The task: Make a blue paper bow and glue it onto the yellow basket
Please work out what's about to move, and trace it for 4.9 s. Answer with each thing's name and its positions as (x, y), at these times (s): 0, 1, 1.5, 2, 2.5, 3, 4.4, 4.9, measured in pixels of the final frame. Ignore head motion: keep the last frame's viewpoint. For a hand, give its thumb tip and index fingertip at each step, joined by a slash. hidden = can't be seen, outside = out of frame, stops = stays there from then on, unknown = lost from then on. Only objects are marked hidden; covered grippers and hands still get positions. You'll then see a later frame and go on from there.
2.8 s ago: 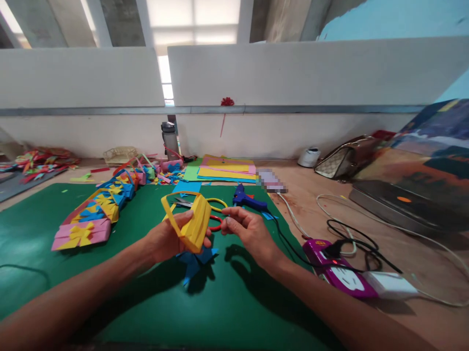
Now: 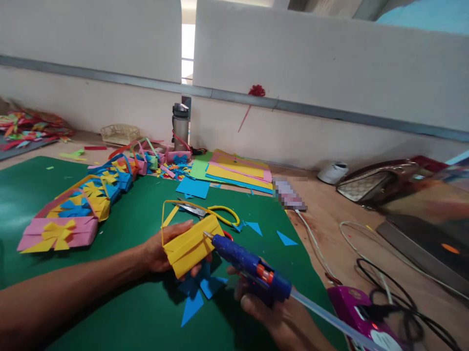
yellow paper basket: (193, 246) (193, 250) (189, 254) (189, 254) (190, 257) (190, 258) stops
blue hot glue gun: (253, 268) (251, 285) (264, 284) (246, 300) (246, 301) (244, 301) stops
left hand: (195, 219)/(212, 242) (193, 223)/(215, 246) (194, 226)/(220, 243) (193, 228)/(220, 241) (194, 229)/(221, 243) (195, 231)/(222, 243) (194, 233)/(221, 247) (195, 233)/(221, 247)
right hand: (238, 292)/(230, 270) (235, 304)/(229, 266) (256, 278)/(240, 265) (231, 325)/(226, 273) (235, 322)/(227, 269) (233, 323)/(226, 266) (244, 325)/(230, 264) (235, 320)/(228, 263)

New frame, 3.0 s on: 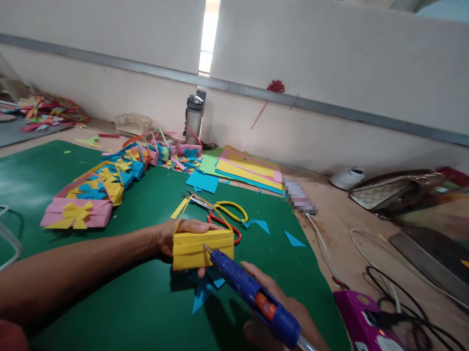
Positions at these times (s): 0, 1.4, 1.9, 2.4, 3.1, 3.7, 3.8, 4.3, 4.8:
blue hot glue gun: (255, 294) (256, 298) (255, 297) (255, 296) (258, 295) (256, 295) (257, 291) (332, 226) (279, 214)
right hand: (242, 314)/(236, 260) (253, 317)/(241, 259) (244, 312)/(239, 258) (249, 314)/(239, 258) (250, 314)/(241, 258) (252, 314)/(241, 257) (252, 312)/(242, 257) (301, 234)/(315, 202) (284, 226)/(278, 209)

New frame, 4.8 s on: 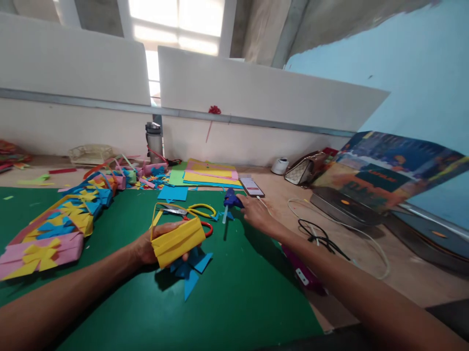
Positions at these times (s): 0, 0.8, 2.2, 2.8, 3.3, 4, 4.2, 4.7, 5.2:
yellow paper basket: (178, 242) (170, 222) (186, 245) (186, 248) (188, 250) (187, 250) (187, 251) (186, 250) (186, 255)
left hand: (180, 222)/(198, 226) (168, 208)/(183, 210) (189, 234)/(203, 227) (190, 238)/(203, 228) (193, 240)/(205, 229) (193, 239)/(205, 228) (192, 240)/(204, 228) (191, 239)/(204, 227) (191, 242)/(200, 232)
right hand: (241, 209)/(235, 197) (199, 253)/(201, 248) (203, 250)/(204, 256) (202, 248)/(205, 256) (203, 247)/(206, 256) (199, 249)/(201, 232) (200, 248)/(202, 239) (204, 249)/(197, 252) (202, 252)/(198, 256)

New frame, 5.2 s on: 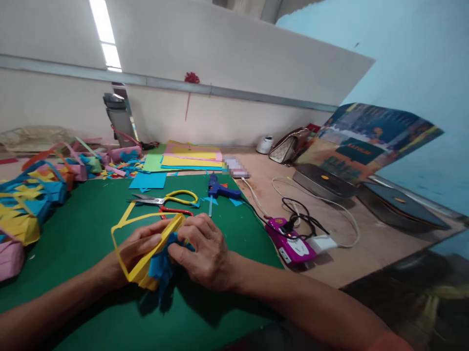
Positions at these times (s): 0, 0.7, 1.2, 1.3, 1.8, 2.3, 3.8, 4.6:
blue paper bow: (164, 263) (163, 261) (163, 258) (162, 256) (162, 257) (161, 256) (155, 252) (161, 261)
left hand: (162, 236)/(176, 222) (164, 234)/(179, 219) (163, 232)/(181, 218) (163, 231)/(181, 218) (164, 231)/(180, 218) (164, 230)/(180, 218) (154, 225)/(177, 218) (164, 234)/(184, 227)
right hand: (175, 247)/(172, 250) (178, 248)/(170, 248) (178, 246)/(168, 246) (178, 246)/(168, 245) (179, 247)/(166, 247) (180, 248)/(164, 248) (172, 260)/(172, 240) (182, 234)/(179, 243)

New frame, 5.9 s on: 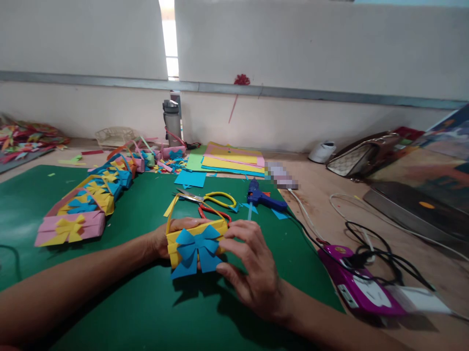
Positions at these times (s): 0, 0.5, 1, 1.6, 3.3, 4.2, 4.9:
yellow paper basket: (196, 244) (199, 252) (204, 253) (216, 233) (214, 240) (211, 226) (200, 213)
blue paper bow: (196, 249) (201, 261) (204, 260) (216, 238) (212, 245) (206, 230) (193, 216)
left hand: (198, 222)/(218, 225) (205, 232)/(224, 238) (208, 230)/(221, 236) (200, 207)/(217, 218) (201, 212)/(212, 218) (198, 200)/(204, 212) (185, 188)/(192, 196)
right hand: (221, 260)/(218, 246) (221, 235)/(220, 216) (224, 235)/(220, 222) (236, 216)/(232, 212) (230, 222)/(224, 220) (233, 220)/(228, 209) (221, 202)/(220, 195)

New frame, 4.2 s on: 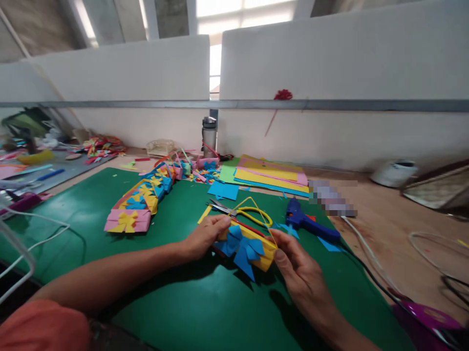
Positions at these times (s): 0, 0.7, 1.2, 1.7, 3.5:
yellow paper basket: (246, 246) (235, 230) (217, 215) (213, 193) (208, 164)
blue paper bow: (241, 249) (228, 231) (214, 217) (211, 195) (207, 165)
left hand: (235, 217)/(238, 229) (223, 203)/(227, 211) (205, 193)/(206, 203) (193, 191)/(199, 198) unknown
right hand: (273, 244)/(265, 230) (261, 223)/(256, 214) (228, 204)/(230, 213) (223, 184)/(225, 190) (213, 156)/(214, 155)

